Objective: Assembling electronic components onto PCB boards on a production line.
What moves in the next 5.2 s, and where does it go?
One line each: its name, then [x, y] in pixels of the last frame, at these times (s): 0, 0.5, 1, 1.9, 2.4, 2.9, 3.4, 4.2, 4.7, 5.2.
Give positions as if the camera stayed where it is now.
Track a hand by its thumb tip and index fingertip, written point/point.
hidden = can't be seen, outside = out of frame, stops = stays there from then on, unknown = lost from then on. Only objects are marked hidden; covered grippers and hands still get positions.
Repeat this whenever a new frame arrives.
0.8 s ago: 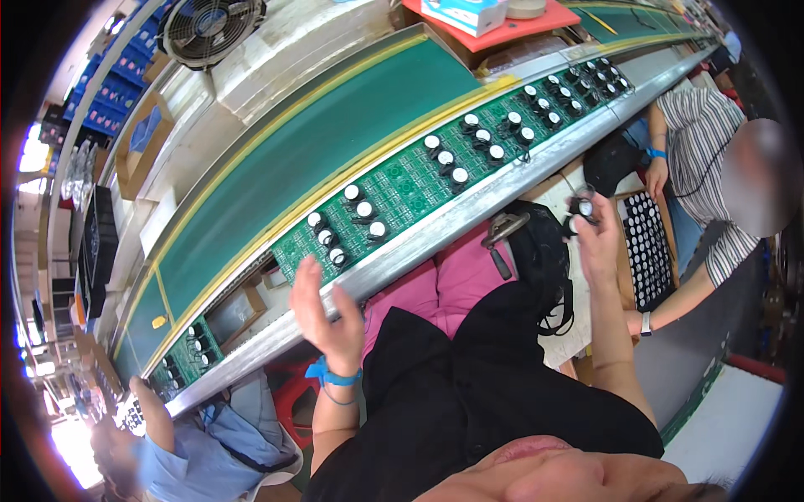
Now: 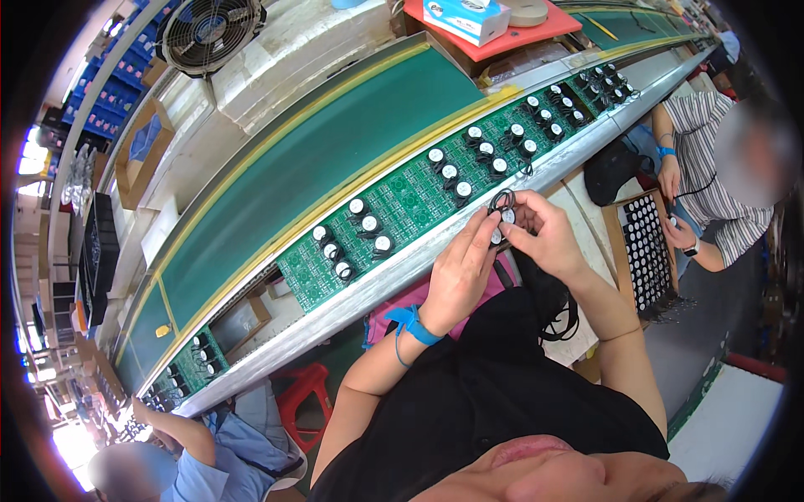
black capacitor with silver top and wire: [507, 215] [512, 115] [511, 112] [514, 115] [509, 119] [508, 119] [507, 119] [523, 109] stops
black capacitor with silver top and wire: [496, 235] [482, 221] [487, 237] [490, 248] [490, 247] [488, 249] [491, 251] [480, 231] [460, 198] [469, 195]
left hand: [490, 247]/[495, 216] [485, 233]/[471, 208] [473, 245]/[476, 223] [465, 246]/[477, 238] [461, 242]/[476, 237] [462, 239]/[478, 236] [465, 240]/[480, 236] [442, 231]/[458, 221] [402, 319]/[400, 297] [328, 312]/[322, 299]
right hand: [502, 226]/[502, 203] [515, 131]/[506, 116] [508, 117]/[505, 104] [517, 122]/[501, 112] [514, 118]/[498, 111] [514, 115]/[502, 112] [515, 118]/[495, 105] [485, 246]/[469, 224] [447, 216]/[427, 198] [443, 218]/[426, 203]

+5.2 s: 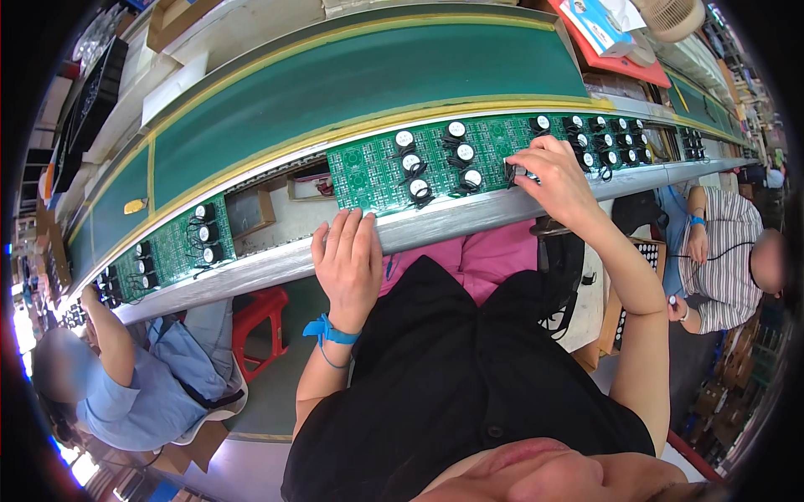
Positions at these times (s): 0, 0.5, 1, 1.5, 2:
left hand: [367, 232]/[368, 214] [374, 231]/[372, 217] [376, 227]/[377, 219] [443, 205]/[446, 193] [511, 201]/[515, 188]
right hand: [522, 181]/[514, 160] [522, 178]/[513, 159] [545, 189]/[532, 152] [595, 290]/[599, 275] [573, 286]/[578, 281]

